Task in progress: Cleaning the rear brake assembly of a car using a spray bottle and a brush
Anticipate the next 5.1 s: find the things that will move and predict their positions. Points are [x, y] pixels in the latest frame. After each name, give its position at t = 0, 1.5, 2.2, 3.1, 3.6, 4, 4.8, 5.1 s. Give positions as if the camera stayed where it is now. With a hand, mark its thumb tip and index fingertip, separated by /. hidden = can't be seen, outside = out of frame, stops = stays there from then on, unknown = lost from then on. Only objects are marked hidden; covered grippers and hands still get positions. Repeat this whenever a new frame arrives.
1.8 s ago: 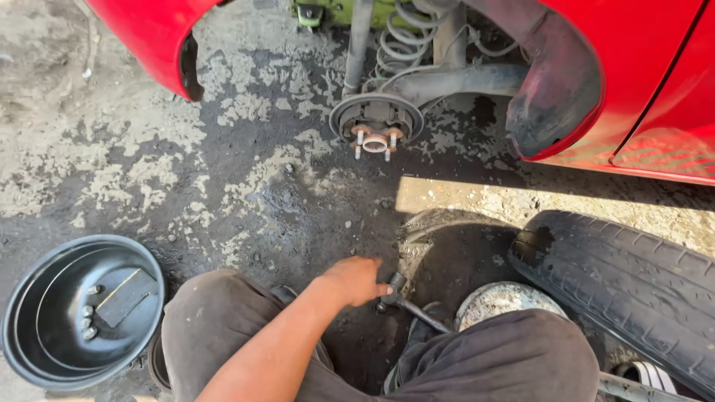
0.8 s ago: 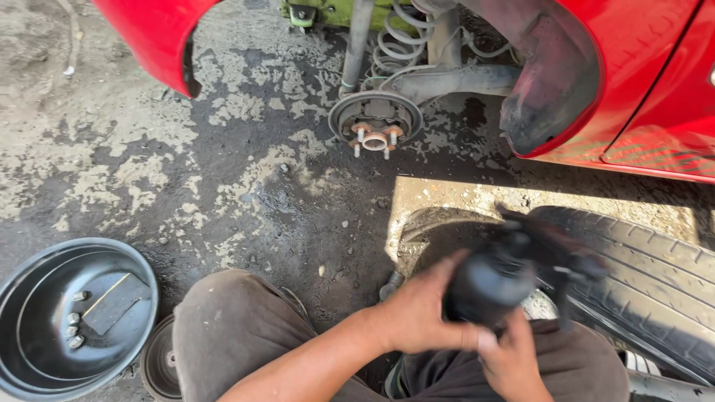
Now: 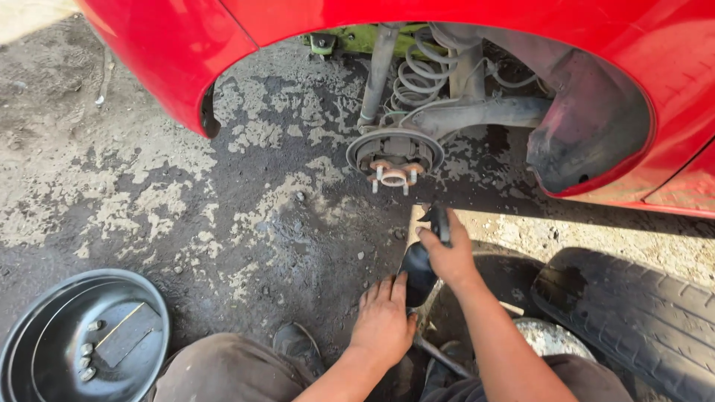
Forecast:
black spray bottle: [422, 264] [432, 253] [447, 266] [423, 266] [396, 260] [394, 257] [390, 271] [381, 272]
left hand: [412, 320]/[400, 281] [410, 324]/[403, 304] [399, 306]/[382, 268] [342, 264]/[326, 243] [328, 268]/[314, 248] [328, 267]/[313, 247] [330, 268]/[316, 247] [356, 276]/[325, 232]
right hand: [424, 235]/[437, 215] [431, 220]/[432, 207] [441, 235]/[442, 217] [409, 235]/[416, 216] [386, 224]/[395, 207] [389, 221]/[402, 201] [371, 235]/[383, 216] [364, 232]/[380, 209]

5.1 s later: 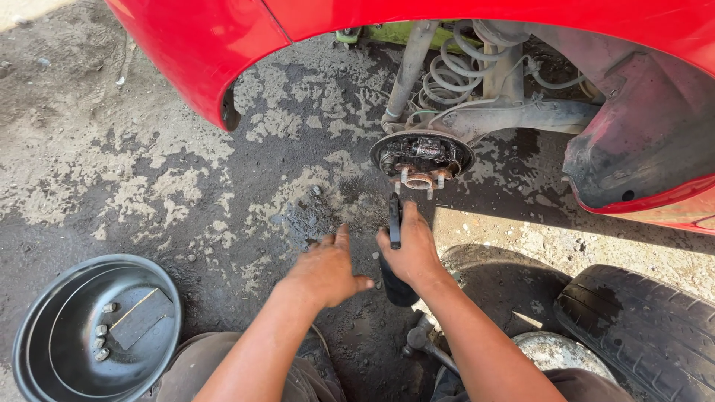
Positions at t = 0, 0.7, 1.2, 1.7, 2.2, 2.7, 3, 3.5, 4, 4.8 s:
black spray bottle: [397, 274] [439, 262] [363, 247] [367, 245] [363, 264] [371, 255] [384, 256] [382, 249] [410, 248] [422, 245]
left hand: [371, 277]/[341, 228] [424, 281]/[418, 234] [371, 211]/[375, 205] [375, 209]/[377, 202] [372, 232]/[375, 223] [375, 254]/[369, 233] [388, 260]/[380, 231] [385, 251]/[376, 228] [419, 228]/[403, 211] [434, 221]/[418, 204]
right hand: [382, 231]/[399, 208] [432, 286]/[440, 241] [452, 281]/[449, 237] [456, 284]/[448, 244] [453, 285]/[445, 247] [453, 289]/[444, 251] [462, 292]/[450, 258] [475, 295]/[465, 259] [475, 291]/[465, 255] [478, 282]/[469, 248]

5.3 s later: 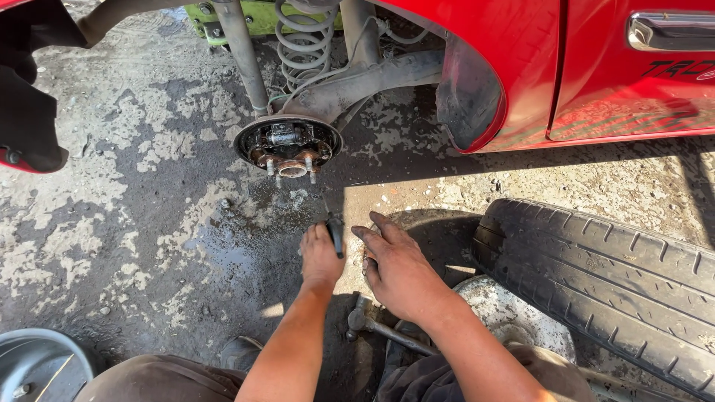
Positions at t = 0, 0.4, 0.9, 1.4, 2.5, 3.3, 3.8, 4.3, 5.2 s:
black spray bottle: [336, 243] [319, 252] [306, 256] [271, 295] [288, 278] [271, 284] [288, 261] [294, 270] [297, 261]
left hand: [341, 243]/[323, 227] [323, 249]/[305, 229] [314, 254]/[298, 235] [283, 253]/[276, 238] [294, 231]/[292, 221] [269, 236]/[267, 232] [295, 253]/[280, 229] [295, 243]/[296, 233] [299, 214]/[293, 215]
right hand: [371, 262]/[355, 229] [364, 262]/[345, 231] [351, 262]/[334, 232] [354, 264]/[336, 233] [369, 264]/[349, 233] [358, 268]/[338, 239] [360, 278]/[340, 246] [353, 277]/[338, 248] [362, 279]/[340, 248]

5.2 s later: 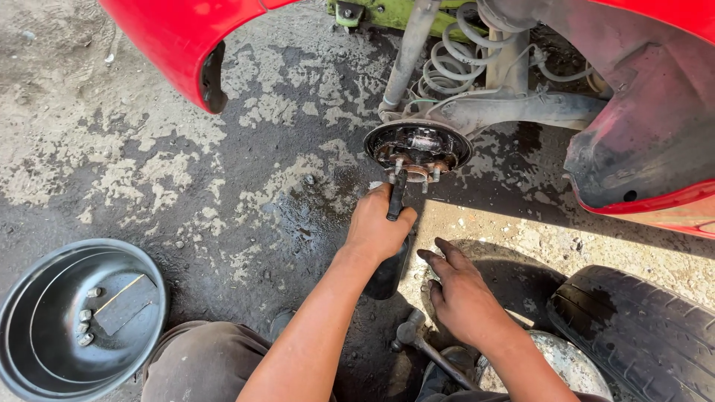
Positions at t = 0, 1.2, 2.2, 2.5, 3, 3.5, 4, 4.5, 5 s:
black spray bottle: [389, 257] [367, 231] [406, 261] [412, 268] [408, 256] [376, 252] [365, 254] [367, 252] [365, 238]
left hand: [406, 212]/[398, 210] [373, 199]/[368, 182] [419, 230]/[414, 220] [434, 226]/[421, 215] [418, 226]/[407, 216] [384, 248]/[373, 224] [375, 248]/[359, 225] [364, 225]/[367, 207] [373, 202]/[373, 192]
right hand: [442, 293]/[425, 255] [447, 301]/[432, 260] [448, 309]/[436, 273] [454, 307]/[440, 273] [459, 317]/[443, 283] [457, 318]/[439, 280] [447, 313]/[431, 278] [439, 306]/[418, 276] [438, 309]/[420, 276]

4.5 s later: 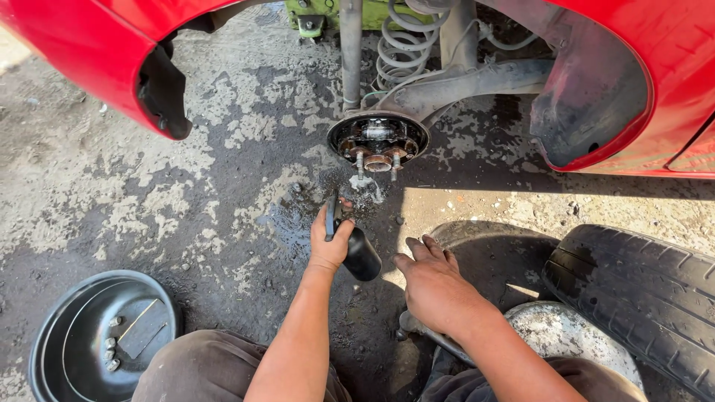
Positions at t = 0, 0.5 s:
black spray bottle: [355, 248] [344, 234]
left hand: [347, 223]/[349, 205] [345, 198]/[346, 189]

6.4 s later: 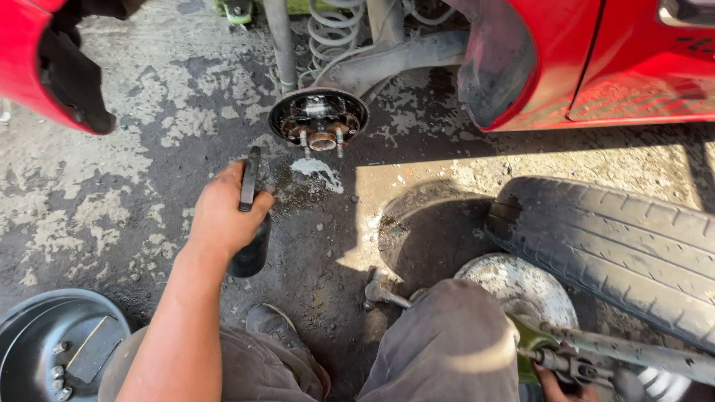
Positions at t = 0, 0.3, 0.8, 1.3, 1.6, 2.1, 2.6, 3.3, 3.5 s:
black spray bottle: [251, 232] [248, 240] [344, 215] [381, 203] [384, 211] [346, 235] [329, 243] [331, 246] [332, 250]
green sprayer can with metal pump head: [545, 355] [509, 293] [445, 258] [439, 262] [425, 263] stops
left hand: [263, 197]/[253, 181] [259, 206]/[253, 186] [346, 215]/[342, 192] [382, 199]/[374, 184] [388, 197]/[378, 187] [356, 203]/[350, 194] [337, 202]/[331, 201] [323, 222]/[321, 203] [323, 220]/[323, 206]
right hand: [540, 362]/[555, 348] [520, 313]/[534, 299] [458, 259]/[474, 257] [453, 277]/[462, 271] [492, 289]/[498, 286] [422, 262]/[428, 231] [395, 280]/[398, 249] [389, 291]/[382, 261] [387, 286]/[386, 258]

